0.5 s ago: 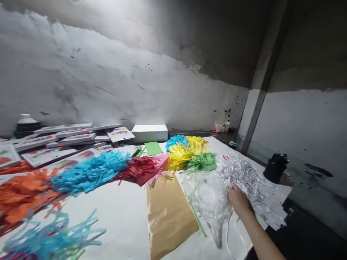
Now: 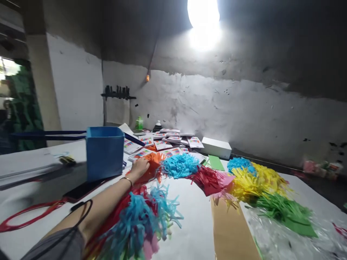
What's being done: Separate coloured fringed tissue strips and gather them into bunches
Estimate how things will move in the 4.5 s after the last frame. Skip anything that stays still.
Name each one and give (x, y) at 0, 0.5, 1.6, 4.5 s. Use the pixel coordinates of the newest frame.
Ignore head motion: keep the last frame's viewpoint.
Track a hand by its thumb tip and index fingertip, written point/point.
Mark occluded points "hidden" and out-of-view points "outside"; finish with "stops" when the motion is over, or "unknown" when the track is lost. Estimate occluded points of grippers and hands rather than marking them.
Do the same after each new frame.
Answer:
stack of orange fringed tissue sheets: (153, 163) (202, 250) outside (144, 172)
left hand: (157, 162)/(155, 158) (201, 256)/outside outside outside/(232, 253)

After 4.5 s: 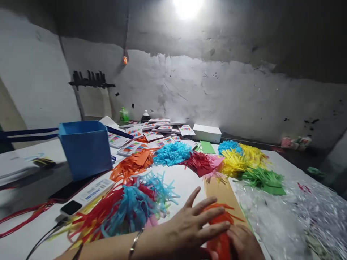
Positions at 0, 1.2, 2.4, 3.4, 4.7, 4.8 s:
orange fringed tissue sheet: (220, 231) (209, 259) outside outside outside outside
left hand: (210, 239)/(219, 218) outside (187, 258)/outside (186, 239)/(188, 245) outside outside
right hand: (225, 244)/(219, 233) outside outside outside outside outside

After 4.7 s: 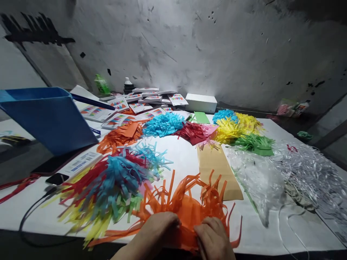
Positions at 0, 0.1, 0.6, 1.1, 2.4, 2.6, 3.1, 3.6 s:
left hand: (173, 220)/(174, 226) (175, 214)/(177, 221) (178, 202)/(180, 205) (183, 224)/(181, 227) (179, 216)/(177, 223) (176, 214)/(176, 218) (183, 215)/(181, 223) (181, 218)/(178, 221)
right hand: (202, 232)/(194, 230) (203, 224)/(198, 222) (195, 225)/(188, 223) (197, 230)/(191, 227) (199, 227)/(194, 227) (202, 215)/(199, 218) (190, 221)/(186, 227) (198, 225)/(194, 231)

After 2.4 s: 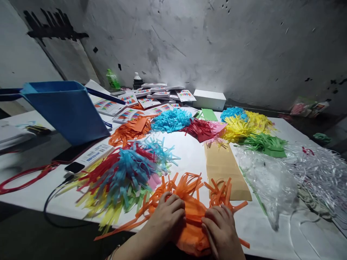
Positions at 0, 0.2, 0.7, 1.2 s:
right hand: (206, 224)/(201, 224) (209, 213)/(206, 215) (198, 217)/(193, 222) (206, 222)/(201, 227)

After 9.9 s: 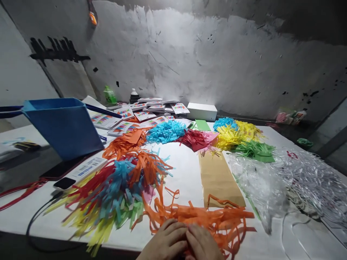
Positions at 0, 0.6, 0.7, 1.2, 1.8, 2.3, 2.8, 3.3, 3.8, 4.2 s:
orange fringed tissue sheet: (191, 222) (191, 224) (189, 224) (186, 226) (187, 231) (190, 226) (191, 223) (190, 222) (188, 239) (186, 239)
left hand: (186, 245)/(192, 245) (186, 244)/(191, 247) (186, 246)/(191, 248) (176, 216)/(177, 206) (176, 232)/(181, 237) (174, 227)/(180, 209) (170, 214)/(177, 215) (170, 212)/(177, 214) (180, 246)/(182, 251) (178, 243)/(177, 248)
right hand: (187, 251)/(184, 232) (188, 239)/(185, 228) (190, 226)/(187, 217) (188, 257)/(188, 235) (201, 239)/(196, 241) (200, 229)/(196, 231) (217, 224)/(210, 215) (216, 237)/(208, 217) (197, 254)/(190, 249) (198, 252)/(193, 252)

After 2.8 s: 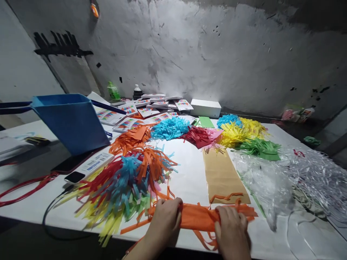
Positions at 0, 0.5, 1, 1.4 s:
orange fringed tissue sheet: (196, 217) (196, 217) (194, 232) (193, 232)
left hand: (176, 208)/(182, 209) (176, 206)/(183, 208) (187, 239)/(188, 243) (185, 236)/(184, 241)
right hand: (222, 219)/(215, 211) (222, 231)/(214, 212) (203, 247)/(196, 241) (204, 245)/(199, 244)

